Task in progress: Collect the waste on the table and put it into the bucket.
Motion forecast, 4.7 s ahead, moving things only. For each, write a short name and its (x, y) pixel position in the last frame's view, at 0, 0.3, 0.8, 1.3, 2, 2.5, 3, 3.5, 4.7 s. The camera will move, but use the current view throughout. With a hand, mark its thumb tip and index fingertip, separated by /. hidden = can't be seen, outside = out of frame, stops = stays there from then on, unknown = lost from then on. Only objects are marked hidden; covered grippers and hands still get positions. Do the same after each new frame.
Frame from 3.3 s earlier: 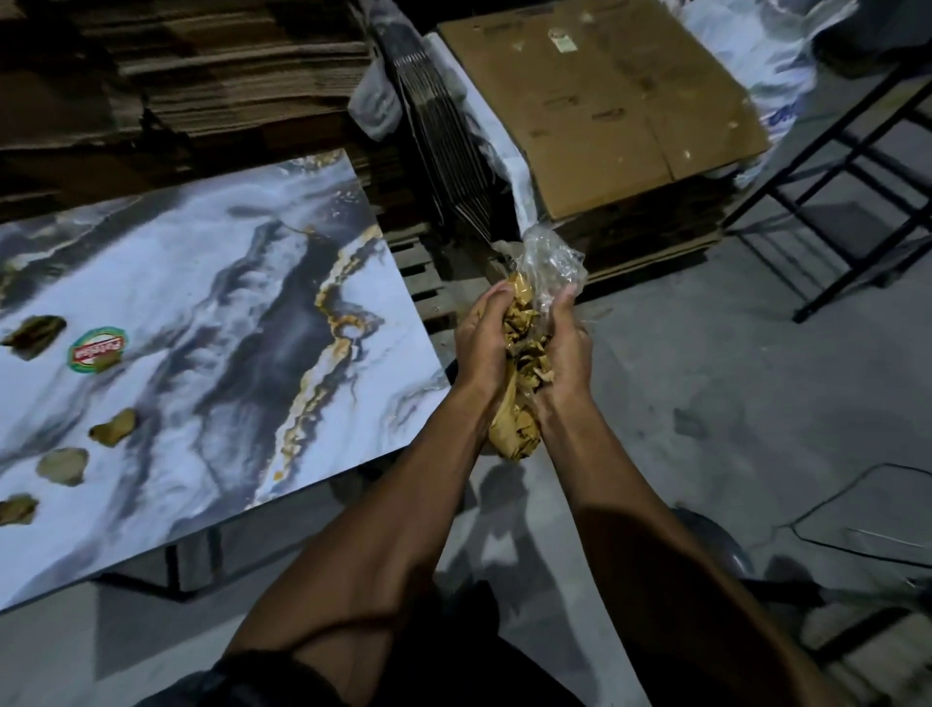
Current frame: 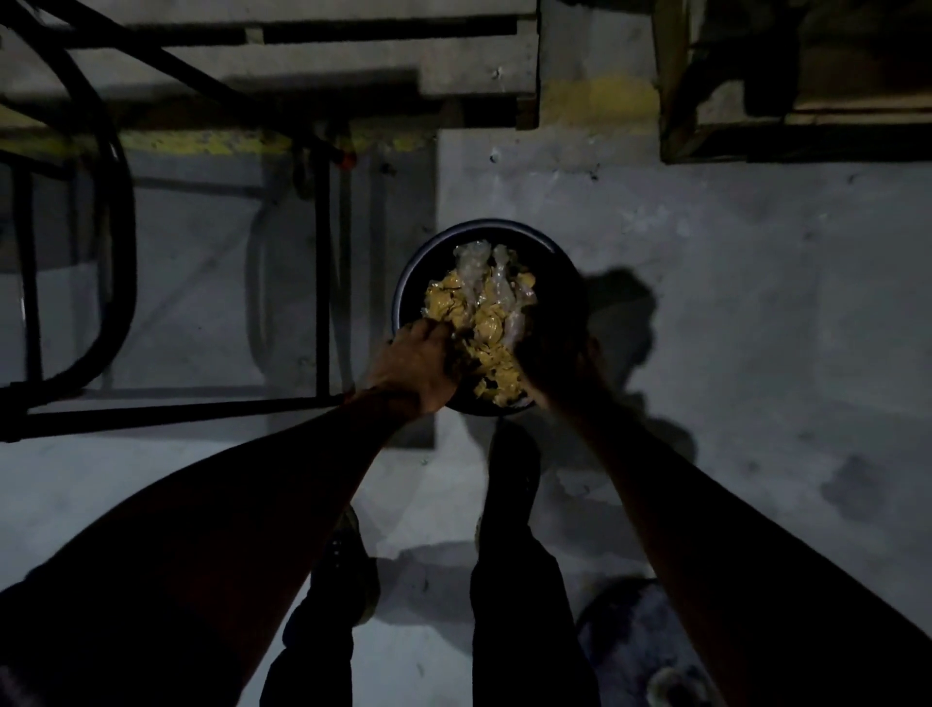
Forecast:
left hand: (464, 359)/(448, 324) (431, 329)/(413, 321) unknown
right hand: (524, 346)/(545, 323) (500, 320)/(532, 286) unknown

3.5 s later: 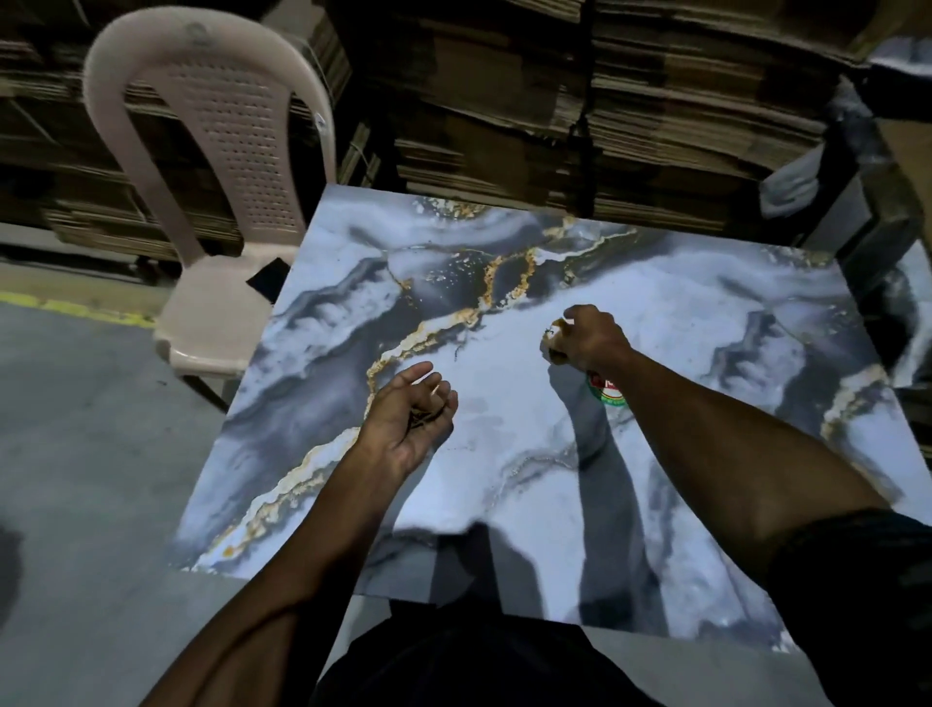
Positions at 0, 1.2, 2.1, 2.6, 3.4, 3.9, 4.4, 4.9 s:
brown tape scrap with white label: (555, 341) (620, 457) (667, 431) (703, 511) outside outside outside outside
yellow-brown scrap: (422, 414) (557, 374) (585, 383) (619, 471) (929, 617) outside outside hidden
pale tan scrap: (606, 499) (606, 499) (569, 373) (607, 450) hidden hidden hidden hidden
left hand: (437, 407)/(435, 370) (523, 376)/(528, 351) (582, 380)/(559, 382) (625, 447)/(602, 467) outside/(904, 605) outside outside (889, 504)/(909, 523)
right hand: (553, 341)/(564, 325) (613, 458)/(608, 446) (680, 428)/(673, 414) (713, 498)/(710, 495) outside outside outside outside

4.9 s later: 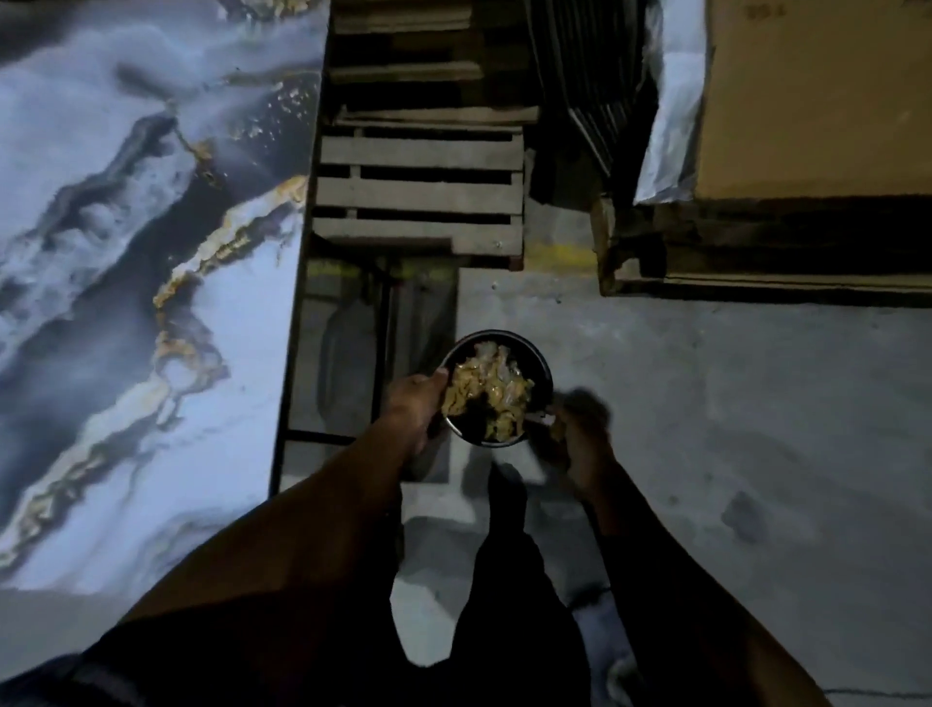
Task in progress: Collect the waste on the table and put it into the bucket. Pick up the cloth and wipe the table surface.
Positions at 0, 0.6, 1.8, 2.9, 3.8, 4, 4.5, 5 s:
brown tape scrap with white label: (545, 420) (499, 371) hidden hidden hidden hidden hidden hidden
left hand: (442, 368)/(445, 391) (465, 384)/(474, 397) (307, 384)/(313, 350) outside outside outside outside outside
right hand: (546, 411)/(541, 413) (538, 394)/(534, 390) (450, 341)/(446, 330) outside outside outside outside outside

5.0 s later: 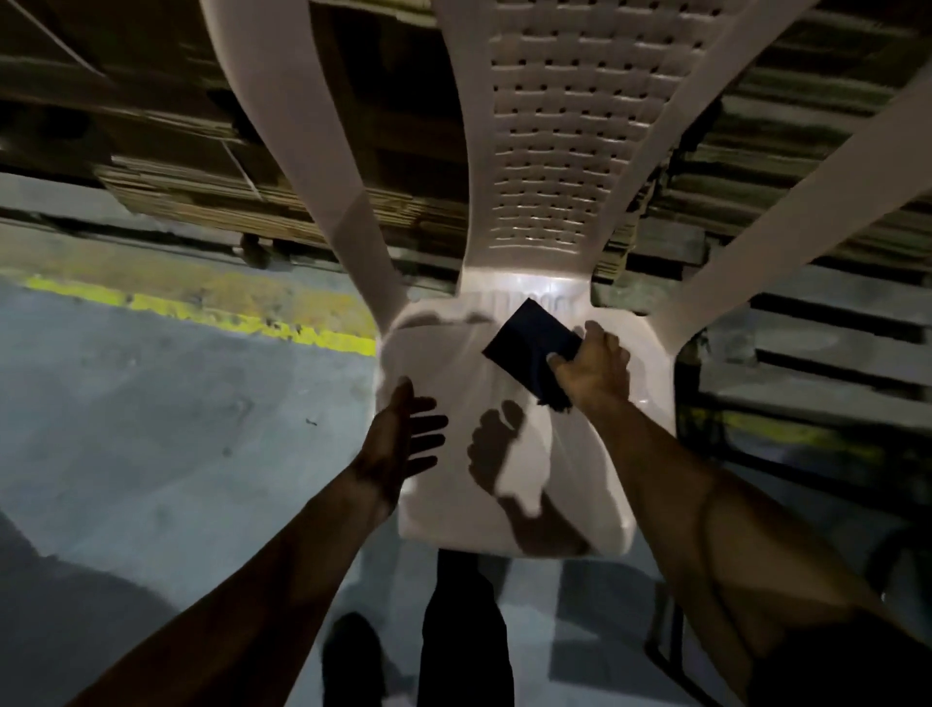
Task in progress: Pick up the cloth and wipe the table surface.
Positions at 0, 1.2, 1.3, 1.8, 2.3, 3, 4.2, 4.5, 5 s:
dark navy cloth: (536, 351) outside outside hidden hidden outside outside outside outside
left hand: (407, 384)/(441, 405) (489, 675)/(547, 632) outside unknown
right hand: (551, 356)/(582, 331) outside outside unknown

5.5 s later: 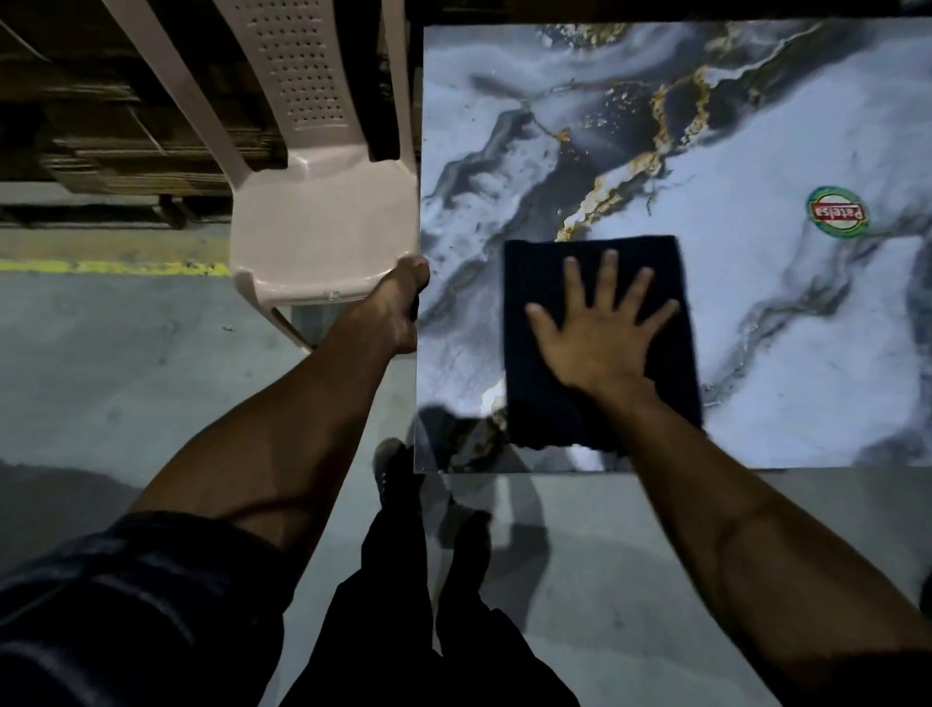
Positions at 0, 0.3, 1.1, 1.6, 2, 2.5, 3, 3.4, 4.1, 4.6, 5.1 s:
dark navy cloth: (599, 343) (487, 425) (526, 355) (472, 244) (509, 390) (513, 212) (502, 123) (483, 120) (641, 64) (526, 122) (608, 159)
left hand: (434, 269)/(449, 276) (426, 263)/(442, 269) (372, 253)/(403, 261) (346, 240)/(398, 258) (382, 215)/(436, 236) (367, 204)/(434, 203) (404, 183)/(416, 239) (403, 199)/(409, 238) (416, 208)/(420, 254) (415, 210)/(391, 222) (471, 205)/(436, 183)
right hand: (536, 304)/(576, 262) (418, 432)/(437, 372) (464, 342)/(480, 294) (420, 229)/(427, 189) (454, 435)/(415, 388) (464, 229)/(442, 192) (450, 132)/(429, 100) (439, 129)/(412, 99) (602, 36)/(623, 11) (478, 107)/(482, 71) (559, 131)/(580, 92)

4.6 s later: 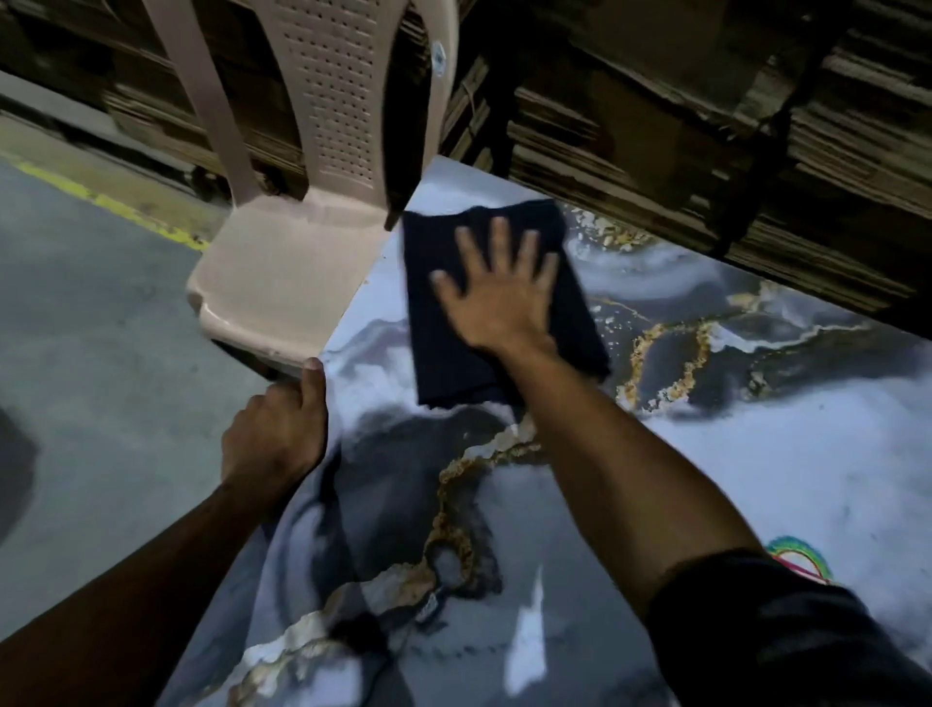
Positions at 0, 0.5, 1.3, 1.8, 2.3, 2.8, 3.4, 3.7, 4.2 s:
dark navy cloth: (498, 303) (563, 391) (597, 551) (448, 661) outside outside outside outside outside
left hand: (305, 372)/(294, 358) (365, 396)/(354, 342) (371, 405)/(363, 354) (371, 403)/(367, 349) (370, 406)/(364, 352) (341, 523)/(335, 443) (328, 538)/(332, 462) (330, 538)/(334, 458) (439, 548)/(425, 472)
right hand: (444, 273)/(473, 230) (515, 342)/(564, 302) (526, 492)/(579, 438) (375, 617)/(411, 540) (279, 706)/(323, 625) (528, 678)/(590, 632) outside outside/(384, 666) outside/(691, 684)

